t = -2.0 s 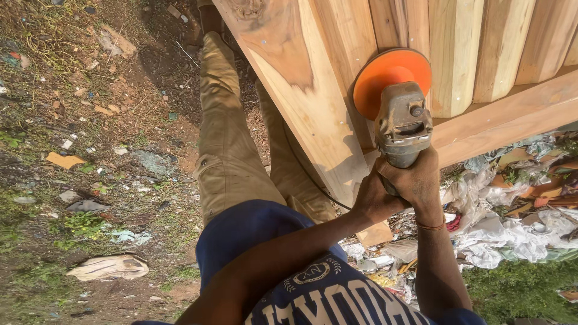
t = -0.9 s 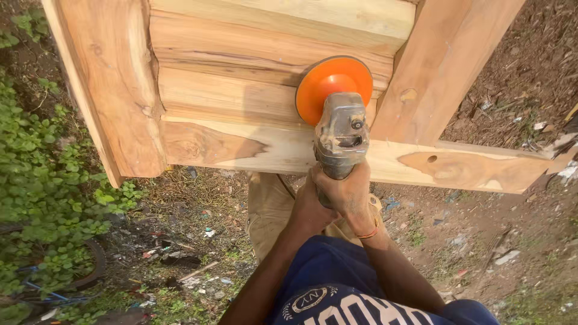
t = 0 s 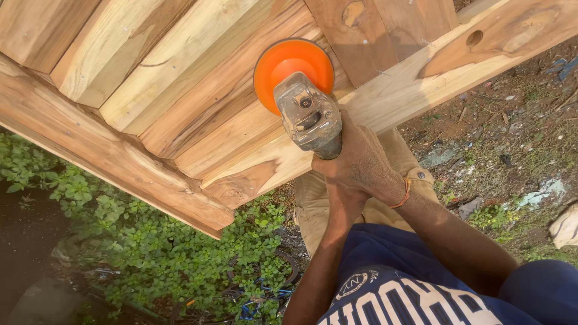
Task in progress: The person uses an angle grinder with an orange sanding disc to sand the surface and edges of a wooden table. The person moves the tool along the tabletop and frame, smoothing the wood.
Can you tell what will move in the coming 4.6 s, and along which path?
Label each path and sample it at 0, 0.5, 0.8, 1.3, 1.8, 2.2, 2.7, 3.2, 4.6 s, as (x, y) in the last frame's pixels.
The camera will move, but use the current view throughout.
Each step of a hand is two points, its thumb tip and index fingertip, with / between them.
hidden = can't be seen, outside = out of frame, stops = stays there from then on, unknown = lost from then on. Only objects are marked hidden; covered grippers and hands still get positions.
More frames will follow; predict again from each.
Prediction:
angle grinder with orange sanding disc: (305, 108) (300, 110) (284, 118) (285, 116) (272, 127) (274, 126) (262, 116) (243, 118) (78, 27)
left hand: (378, 178)/(362, 158) (367, 187)/(351, 163) (361, 182)/(344, 160) (360, 185)/(341, 159) (352, 188)/(327, 162) (344, 197)/(309, 164) (328, 193)/(297, 165) (319, 194)/(285, 165) (156, 122)/(146, 88)
right hand: (316, 157)/(330, 120) (309, 164)/(323, 124) (301, 166)/(311, 126) (298, 167)/(307, 125) (286, 174)/(294, 139) (281, 179)/(286, 149) (256, 174)/(262, 151) (246, 169)/(260, 148) (80, 94)/(94, 64)

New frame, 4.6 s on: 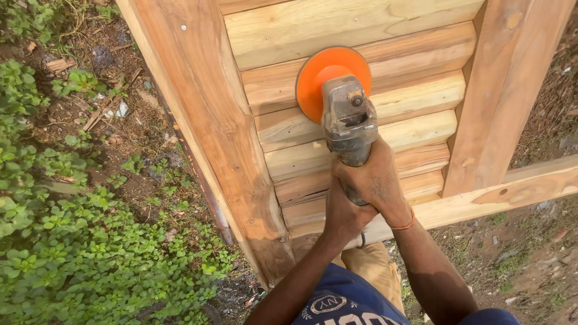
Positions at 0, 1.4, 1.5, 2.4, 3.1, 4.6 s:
angle grinder with orange sanding disc: (346, 112) (423, 47) (437, 36) (432, 35) (448, 32) (302, 59)
left hand: (386, 200)/(358, 165) (434, 157)/(401, 120) (444, 150)/(413, 115) (449, 146)/(424, 110) (447, 147)/(417, 114) (363, 160)/(327, 121)
right hand: (337, 161)/(346, 140) (399, 100)/(405, 85) (412, 95)/(416, 82) (419, 97)/(419, 76) (423, 93)/(422, 71) (297, 119)/(306, 91)

